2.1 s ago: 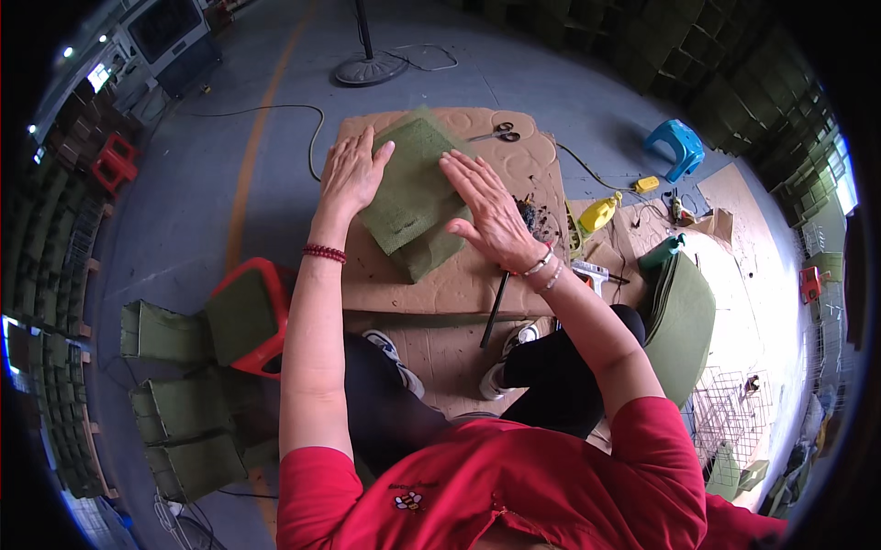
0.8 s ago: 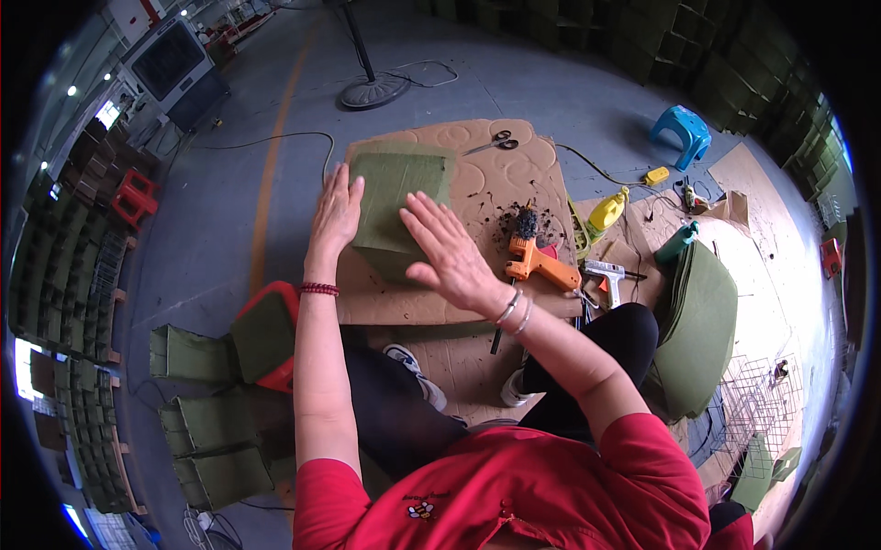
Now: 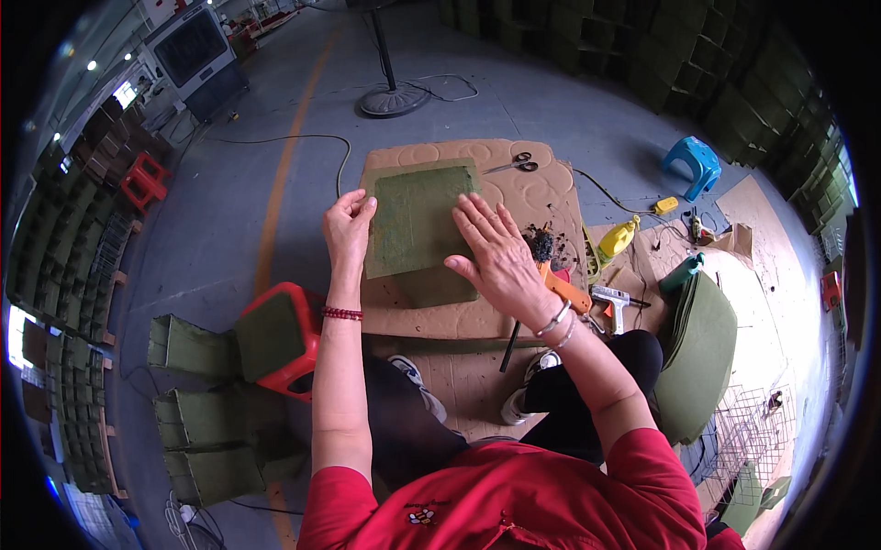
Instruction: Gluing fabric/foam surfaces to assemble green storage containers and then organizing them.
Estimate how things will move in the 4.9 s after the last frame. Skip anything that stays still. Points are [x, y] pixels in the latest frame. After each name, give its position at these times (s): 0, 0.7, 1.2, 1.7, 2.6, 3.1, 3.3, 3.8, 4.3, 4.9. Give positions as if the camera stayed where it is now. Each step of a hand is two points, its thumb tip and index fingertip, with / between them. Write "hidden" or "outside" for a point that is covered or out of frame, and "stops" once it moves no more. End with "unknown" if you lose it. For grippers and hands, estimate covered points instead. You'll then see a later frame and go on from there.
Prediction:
green fabric-covered box: [420, 231] [430, 216] [437, 228] [434, 228] [435, 228] [436, 227] stops
orange hot glue gun: [549, 275] [549, 275] [549, 275] [544, 269] [568, 247] [545, 234] [540, 221] [530, 196] [581, 204] [552, 317]
left hand: [372, 199]/[362, 192] [395, 176]/[378, 167] [412, 196]/[380, 172] [409, 193]/[375, 170] unknown
right hand: [446, 262]/[463, 210] [418, 288]/[428, 222] [528, 257]/[537, 257] [551, 296]/[561, 280] [602, 271]/[570, 280] [569, 258]/[552, 274] [565, 246]/[548, 264] [551, 216]/[536, 237] [586, 218]/[559, 211] [531, 343]/[531, 316]

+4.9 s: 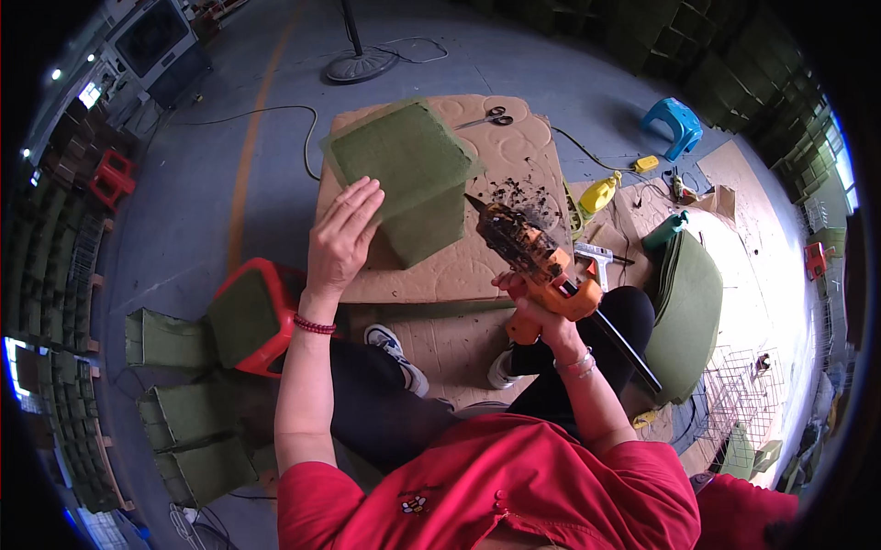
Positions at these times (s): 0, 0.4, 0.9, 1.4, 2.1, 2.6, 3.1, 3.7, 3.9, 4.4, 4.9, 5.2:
green fabric-covered box: [406, 176] [400, 176] [397, 179] [396, 179] [396, 179] [397, 178] [395, 179] [395, 179] [397, 181] [399, 186] [394, 201] [391, 203]
orange hot glue gun: [541, 271] [473, 281] [460, 281] [465, 278] [473, 272] [485, 265] [494, 262] [511, 252] [515, 254] [529, 245] stops
left hand: [383, 222]/[385, 191] [362, 198]/[371, 182] [363, 198]/[373, 182] [362, 196]/[371, 182] [363, 194]/[371, 182] [362, 194]/[372, 182] [361, 193]/[369, 181] [360, 188]/[364, 179] [358, 187]/[365, 180] [360, 175]/[366, 175] [358, 167]/[365, 159] [356, 167]/[361, 160]
right hand: [515, 304]/[513, 275] [454, 316]/[450, 299] [441, 315]/[441, 302] [444, 312]/[444, 301] [454, 305]/[454, 296] [464, 299]/[464, 287] [474, 291]/[473, 281] [488, 280]/[489, 266] [491, 279]/[492, 265] [508, 265]/[511, 252] [513, 260]/[513, 251] [515, 261]/[511, 258]

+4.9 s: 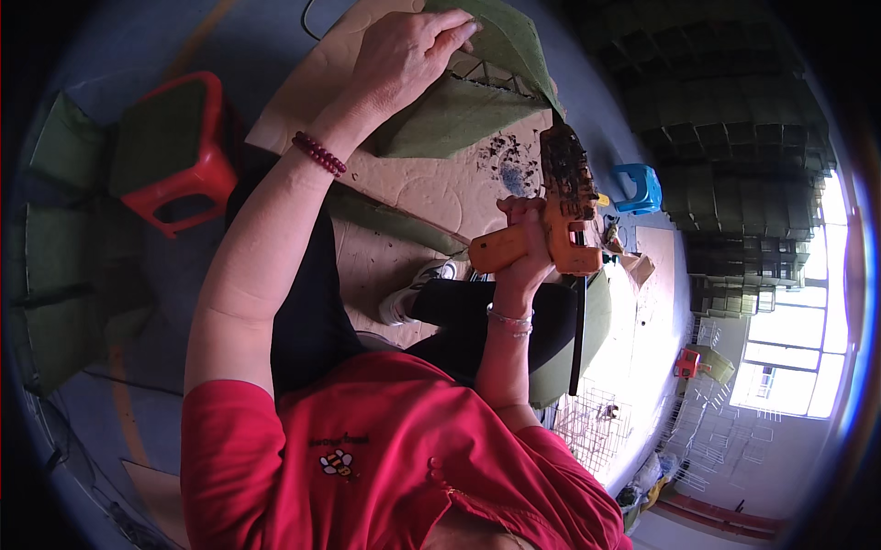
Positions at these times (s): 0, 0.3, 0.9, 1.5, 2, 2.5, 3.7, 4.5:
green fabric-covered box: [471, 82] [471, 82] [472, 79] [470, 80] [471, 79] [474, 79] [487, 74] [468, 74]
orange hot glue gun: [563, 209] [565, 210] [563, 210] [552, 205] [555, 204] [553, 205] [512, 199] [567, 207]
left hand: [473, 26]/[473, 26] [478, 24]/[470, 24] [476, 22]/[468, 26] [476, 27]/[471, 27] [482, 29]/[477, 25] [480, 29]/[474, 26] [493, 22]/[482, 26] [436, 56]/[462, 46]
right hand: [529, 212]/[532, 204] [529, 214]/[526, 209] [526, 214]/[529, 204] [516, 215]/[521, 200] [517, 215]/[521, 201] [514, 217]/[516, 202] [469, 222]/[466, 202] [540, 207]/[537, 205]

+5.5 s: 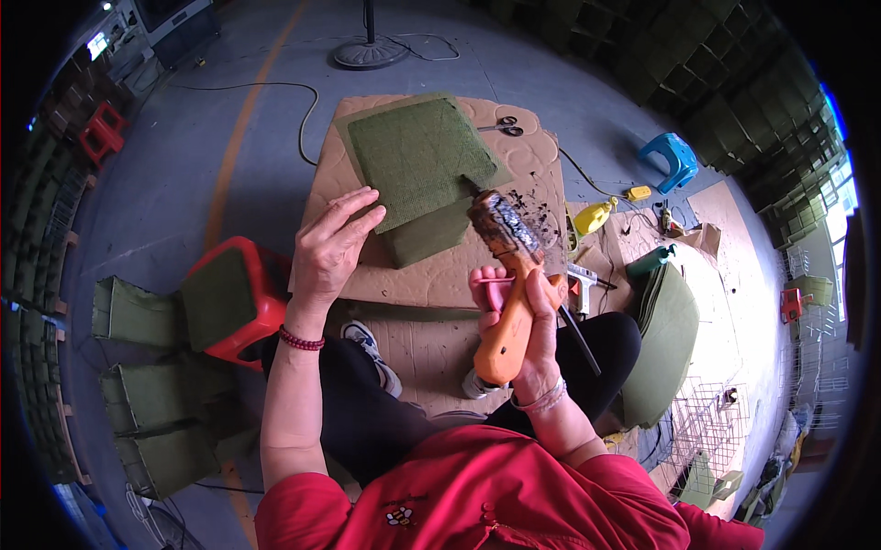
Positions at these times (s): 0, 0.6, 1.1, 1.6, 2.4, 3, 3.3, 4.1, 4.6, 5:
green fabric-covered box: [420, 172] [422, 172] [414, 170] [414, 170] [423, 164] [454, 160] [448, 164] stops
orange hot glue gun: [515, 275] [473, 292] [466, 293] [520, 314] [576, 290] [534, 288] [541, 293] [491, 277] [496, 276] [488, 278]
left hand: [369, 222]/[382, 208] [370, 217]/[379, 206] [345, 195]/[349, 184] [390, 105]/[385, 85] [362, 130]/[340, 99] [432, 192]/[435, 177] [413, 201]/[423, 189] [408, 179]/[414, 164] [408, 179]/[413, 166] unknown
right hand: [543, 271]/[504, 271] [491, 290]/[452, 294] [475, 293]/[440, 300] [527, 320]/[496, 329] [572, 309]/[551, 292] [511, 329]/[507, 298] [519, 330]/[515, 301] [468, 306]/[469, 294] [472, 304]/[475, 289] [465, 304]/[468, 282]

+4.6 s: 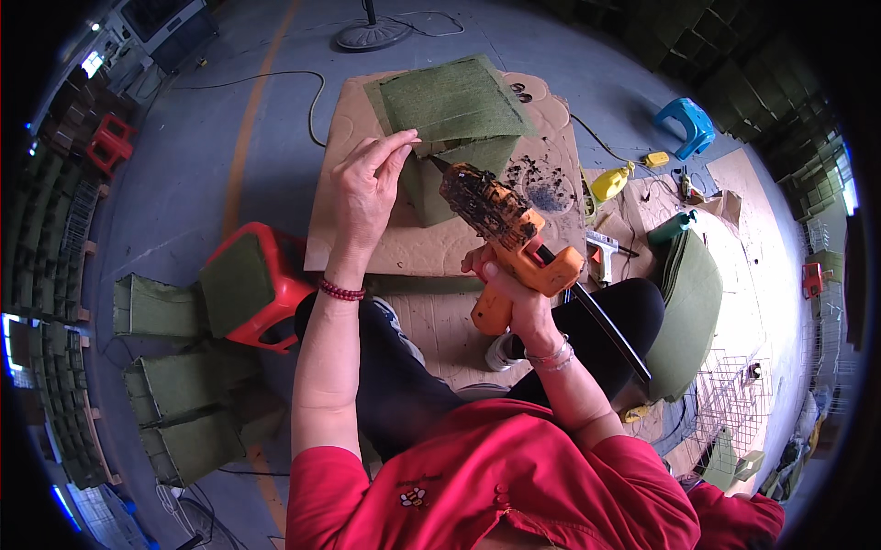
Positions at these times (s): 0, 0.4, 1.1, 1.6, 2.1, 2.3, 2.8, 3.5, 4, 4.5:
orange hot glue gun: [507, 239] [498, 241] [500, 242] [516, 242] [520, 239] [521, 238] [518, 239] [535, 237] [532, 235] [546, 231]
right hand: [483, 269]/[486, 254] [476, 269]/[478, 246] [478, 269]/[481, 248] [492, 266]/[495, 243] [496, 262]/[498, 239] [500, 260]/[500, 238] [496, 261]/[496, 242] [512, 253]/[515, 233] [507, 256]/[510, 237] [522, 250]/[523, 229]

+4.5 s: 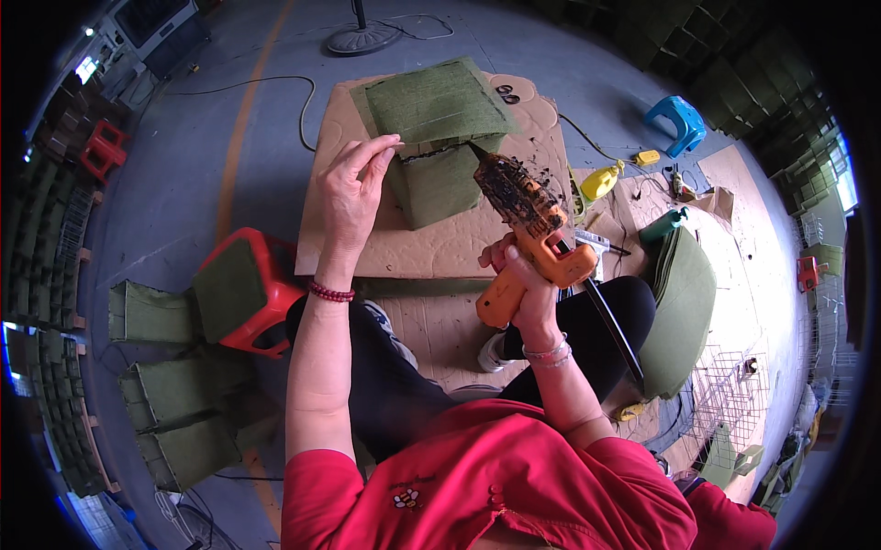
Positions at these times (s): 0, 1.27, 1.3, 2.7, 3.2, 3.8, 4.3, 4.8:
green fabric-covered box: [432, 133] [437, 138] [437, 139] [427, 168] stops
orange hot glue gun: [531, 231] [554, 226] [556, 225] [585, 197] [594, 178] [596, 194] [584, 202] [564, 211]
left hand: [391, 149]/[394, 138] [391, 143]/[394, 134] [391, 143]/[394, 133] [393, 130]/[395, 122] stops
right hand: [508, 250]/[509, 230] [529, 241]/[532, 221] [531, 240]/[533, 221] [572, 205]/[561, 207] [573, 193]/[569, 183] [578, 208]/[574, 195] [567, 217]/[562, 206] [549, 228]/[543, 218]

